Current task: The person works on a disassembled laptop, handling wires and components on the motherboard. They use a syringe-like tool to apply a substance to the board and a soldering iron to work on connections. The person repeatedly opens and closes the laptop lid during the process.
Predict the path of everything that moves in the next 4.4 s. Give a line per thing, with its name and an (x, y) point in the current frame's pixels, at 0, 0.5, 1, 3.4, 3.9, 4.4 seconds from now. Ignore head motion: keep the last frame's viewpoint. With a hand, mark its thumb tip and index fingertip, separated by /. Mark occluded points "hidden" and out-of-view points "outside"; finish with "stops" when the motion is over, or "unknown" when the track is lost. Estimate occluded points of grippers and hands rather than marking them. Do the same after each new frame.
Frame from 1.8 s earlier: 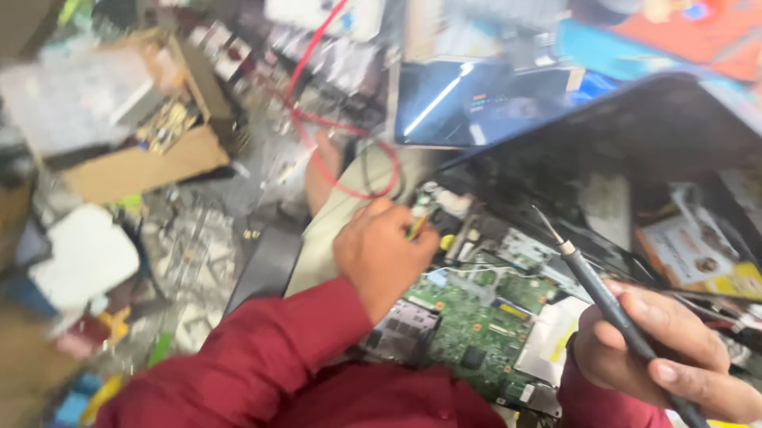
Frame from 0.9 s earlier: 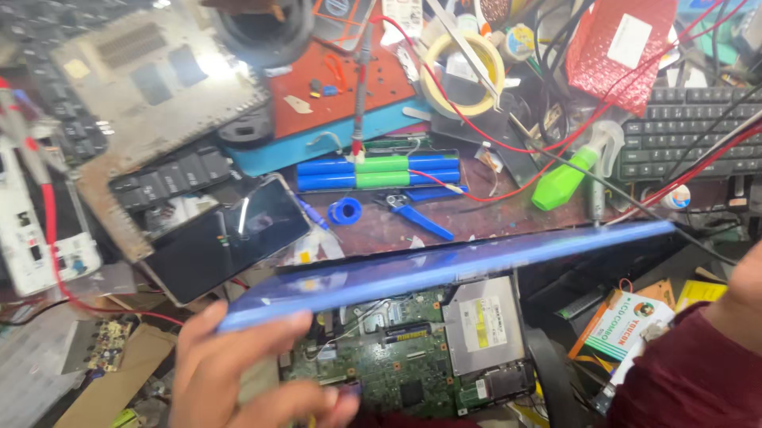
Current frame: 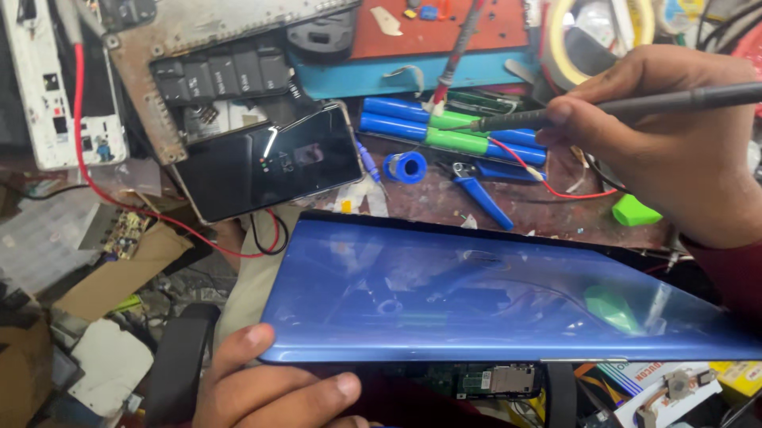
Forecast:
black soldering iron: (619, 109) (605, 99) (600, 100) hidden hidden hidden
blue disassembled laptop: (476, 303) (480, 302) (479, 302) hidden (435, 269) (426, 255)
multicolored wire bundle with connector: (382, 404) (394, 425) (394, 427) hidden (382, 263) (295, 271)
right hand: (559, 106)/(574, 117) (566, 88)/(574, 106) (560, 89)/(567, 104) outside unknown

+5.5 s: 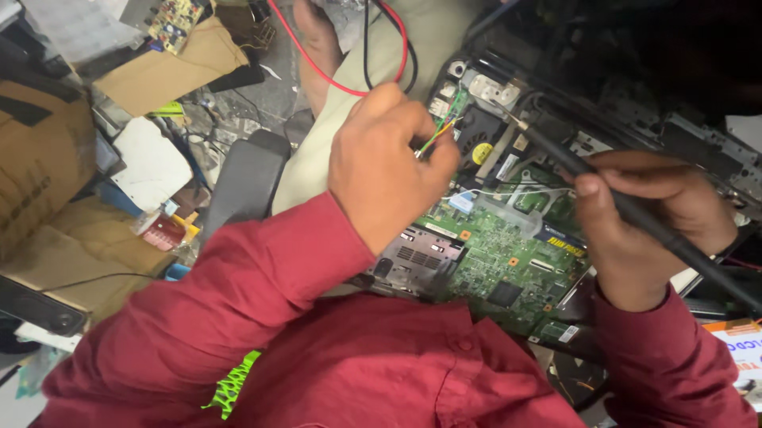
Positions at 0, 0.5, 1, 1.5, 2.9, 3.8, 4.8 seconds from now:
black soldering iron: (625, 208) (630, 201) (644, 195) (629, 179) (594, 121) (588, 108) (582, 103)
multicolored wire bundle with connector: (438, 132) (447, 127) (451, 122) (451, 117) (437, 112) stops
left hand: (444, 135)/(426, 140) (452, 130)/(426, 141) (459, 129)/(429, 142) (459, 128)/(430, 141) (444, 121)/(417, 134) stops
right hand: (584, 173)/(614, 184) (582, 164)/(612, 176) (597, 167)/(629, 177) (582, 165)/(618, 161) (536, 110)/(702, 86) (524, 109)/(693, 75) (532, 111)/(700, 73)

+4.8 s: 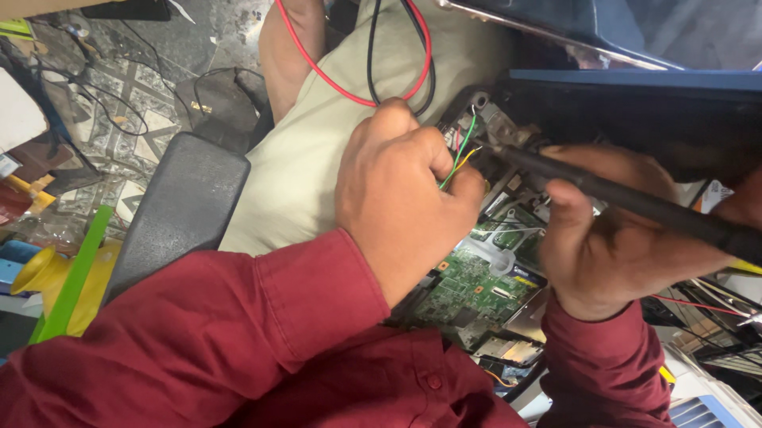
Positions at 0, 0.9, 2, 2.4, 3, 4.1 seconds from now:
black soldering iron: (619, 199) (624, 200) (630, 200) (641, 200) (642, 249) (626, 259)
right hand: (552, 182)/(756, 220) (544, 183)/(742, 214) (541, 184)/(748, 194) (535, 174)/(639, 147) (617, 243)/outside (585, 242)/(761, 290)

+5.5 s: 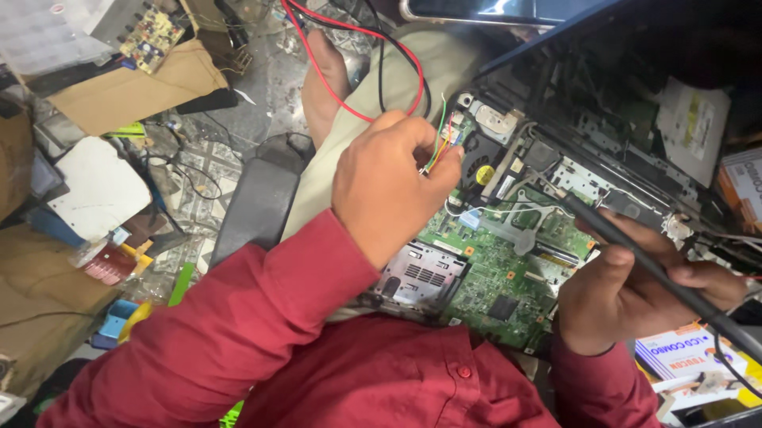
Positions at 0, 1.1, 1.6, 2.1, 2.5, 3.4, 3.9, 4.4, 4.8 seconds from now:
black soldering iron: (637, 259) (615, 206) (578, 217) (571, 217) (581, 217) (587, 228) (589, 230) (584, 185) (573, 152)
multicolored wire bundle with connector: (439, 145) (416, 145) (434, 140) (439, 140) (436, 134) (429, 138) (438, 138) stops
left hand: (455, 151)/(428, 155) (429, 147)/(430, 115) (444, 152)/(430, 87) (447, 150)/(423, 85) (448, 143)/(425, 81) (442, 145)/(424, 82) (452, 145)/(424, 85) (453, 147)/(423, 84) (448, 145)/(421, 77)
right hand: (618, 247)/(670, 267) (619, 220)/(665, 226) (560, 201)/(626, 221) (551, 199)/(625, 225) (557, 201)/(635, 226) (558, 203)/(622, 225) (549, 200)/(611, 219) (531, 167)/(614, 166) (518, 141)/(590, 131)

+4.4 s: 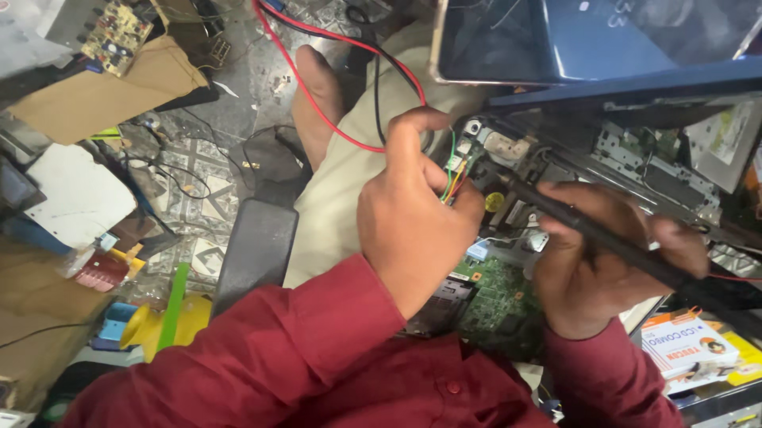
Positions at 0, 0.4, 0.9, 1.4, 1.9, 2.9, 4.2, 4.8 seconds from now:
black soldering iron: (613, 243) (603, 208) (612, 209) (624, 186) (627, 172) (618, 177) stops
right hand: (554, 216)/(648, 225) (539, 186)/(624, 190) (529, 184)/(602, 172) (529, 173)/(588, 146) (527, 167)/(588, 140) (528, 167)/(589, 140) (524, 171)/(593, 144) (525, 167)/(587, 141)

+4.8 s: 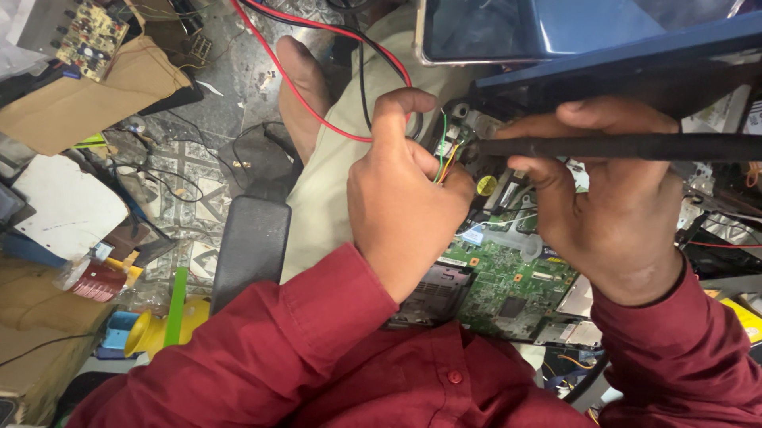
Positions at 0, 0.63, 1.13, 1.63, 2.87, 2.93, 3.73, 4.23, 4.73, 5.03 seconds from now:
black soldering iron: (613, 146) (617, 146) (616, 146) (615, 146) (615, 153) (615, 156) (618, 165) (615, 164) (611, 168) (622, 188)
right hand: (518, 143)/(579, 110) (519, 146)/(582, 110) (518, 146)/(583, 111) (521, 143)/(578, 110) (525, 153)/(582, 120) (531, 159)/(586, 124) (548, 162)/(634, 132) (546, 157)/(632, 133) (549, 165)/(637, 145) (561, 172)/(647, 171)

